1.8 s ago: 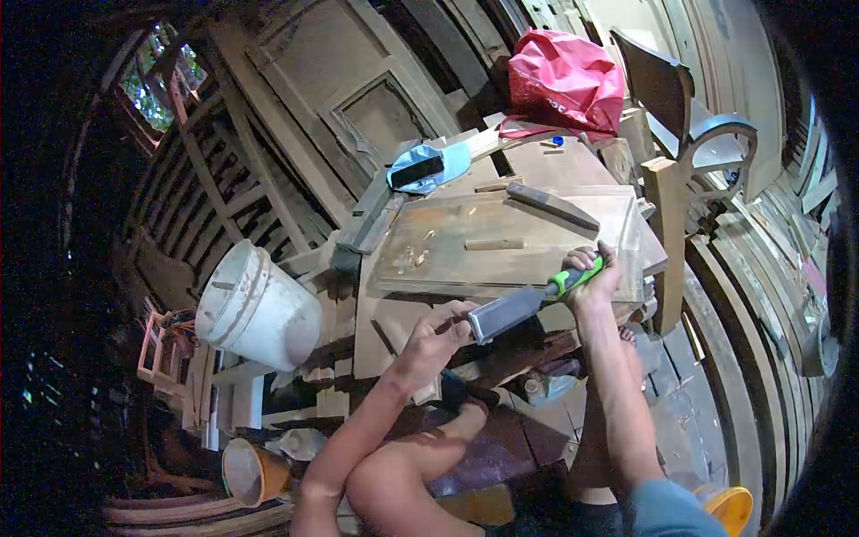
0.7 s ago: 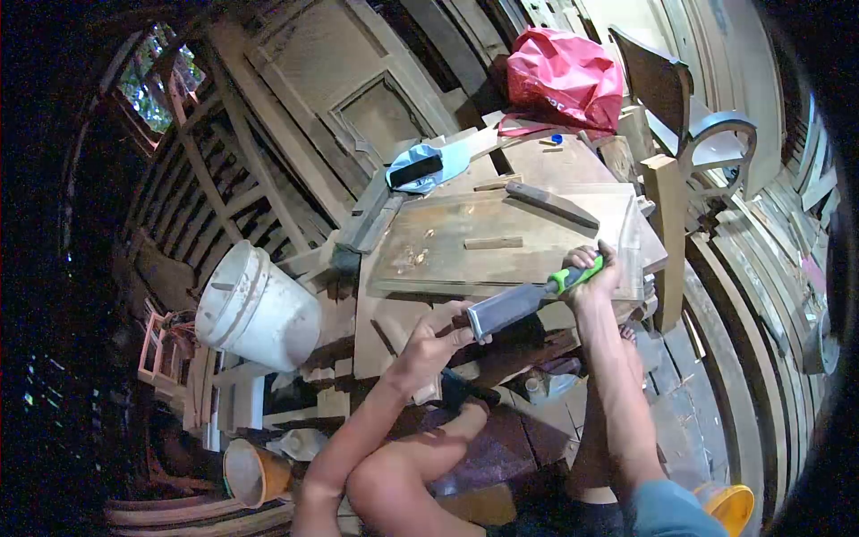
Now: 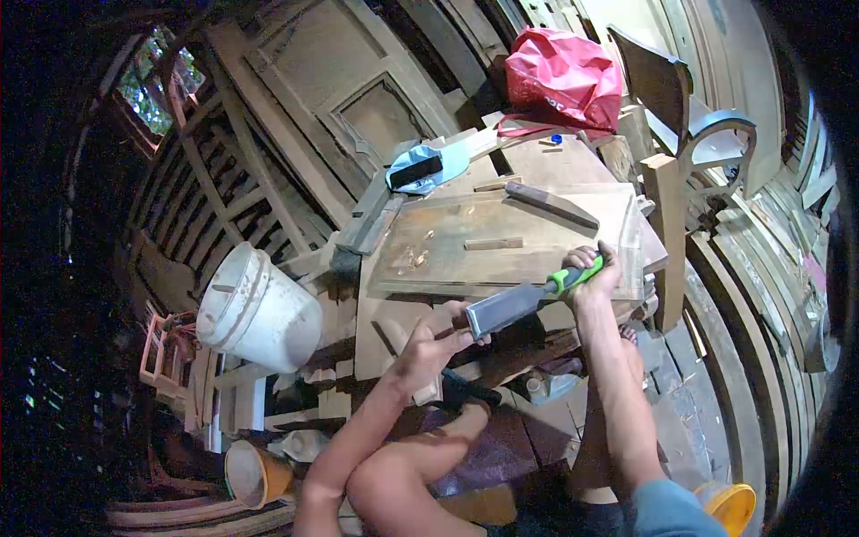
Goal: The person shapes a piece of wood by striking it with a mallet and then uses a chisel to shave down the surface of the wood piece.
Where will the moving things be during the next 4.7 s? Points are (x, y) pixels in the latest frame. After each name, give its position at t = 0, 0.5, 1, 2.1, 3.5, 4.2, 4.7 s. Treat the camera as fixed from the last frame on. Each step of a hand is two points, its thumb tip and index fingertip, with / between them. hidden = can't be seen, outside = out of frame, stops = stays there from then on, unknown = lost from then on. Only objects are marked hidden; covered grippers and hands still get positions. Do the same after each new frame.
left hand: (472, 335)/(481, 314) (471, 331)/(479, 316) (470, 332)/(477, 317) (458, 328)/(476, 312) stops

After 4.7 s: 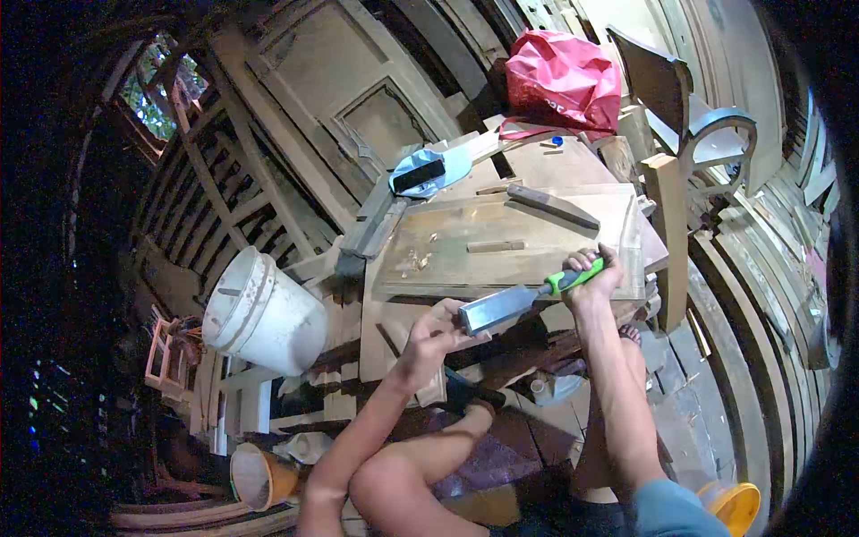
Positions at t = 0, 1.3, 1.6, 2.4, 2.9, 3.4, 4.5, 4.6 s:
wide chisel with green handle: (533, 294) (531, 294) (530, 295) (462, 305) (467, 335) (505, 306) (461, 468) (462, 467)
curved pointed wood piece: (399, 340) (399, 340) (399, 340) (399, 340) (399, 340) (399, 360) (434, 395) (439, 392)
left hand: (457, 333)/(471, 311) (450, 309)/(468, 315) (451, 308)/(474, 317) (379, 298)/(390, 300) (382, 366)/(386, 373) (421, 372)/(396, 362) (447, 432)/(465, 419) (452, 434)/(472, 423)
right hand: (605, 242)/(598, 256) (602, 243)/(596, 257) (603, 243)/(596, 257) (527, 280)/(528, 282) (507, 365)/(498, 343) (531, 350)/(530, 328) (469, 509)/(470, 475) (469, 505)/(468, 475)

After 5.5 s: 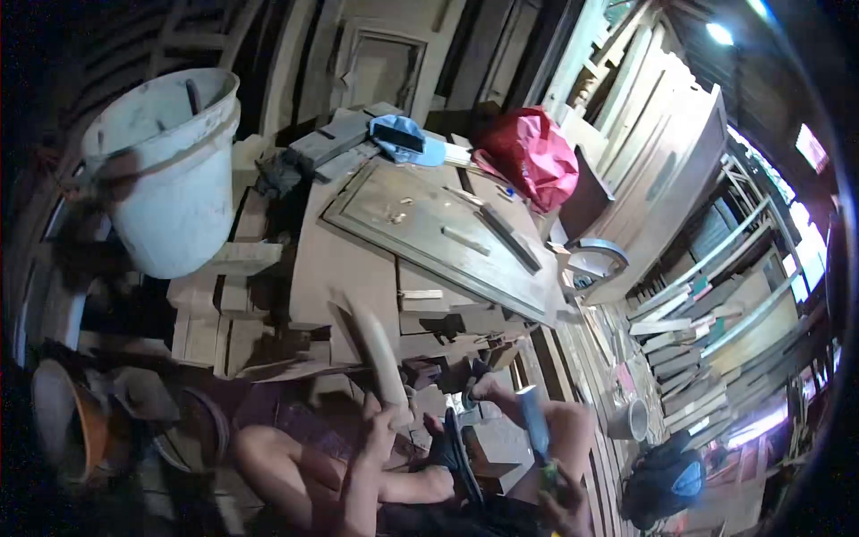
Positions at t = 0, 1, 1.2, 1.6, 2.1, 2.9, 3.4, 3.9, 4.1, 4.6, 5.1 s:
wide chisel with green handle: (544, 456) (550, 353) (532, 331) (512, 350) (503, 341) (495, 334) (491, 338) (498, 333) (497, 331) (497, 340) (498, 341)
curved pointed wood piece: (383, 357) (463, 346) stops
left hand: (396, 397)/(396, 386) (445, 364)/(457, 372) (444, 358)/(455, 364) (451, 359)/(464, 372) (458, 365)/(463, 354) (457, 359)/(464, 360) (455, 360)/(463, 358) (457, 361)/(467, 363) (458, 359)/(467, 364) (454, 358)/(460, 360) (455, 363)/(467, 367)
right hand: (543, 492)/(554, 464) (584, 380)/(564, 352) (560, 357)/(538, 329) (531, 391)/(518, 363) (510, 378)/(509, 343) (503, 381)/(502, 337) (499, 368)/(486, 353) (509, 367)/(498, 346) (504, 368)/(497, 334) (507, 372)/(497, 339) (506, 379)/(495, 349)

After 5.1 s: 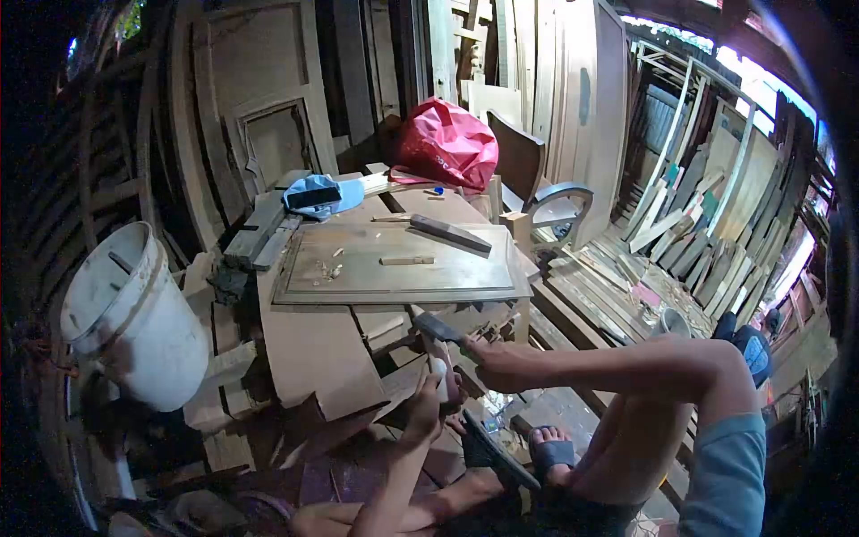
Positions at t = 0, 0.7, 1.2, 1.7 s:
left hand: (440, 376)/(454, 374) (437, 371)/(451, 366) (437, 373)/(455, 374) (452, 379)/(473, 382)
right hand: (484, 372)/(462, 349) (479, 373)/(465, 342) (476, 365)/(460, 331) (471, 375)/(452, 341)

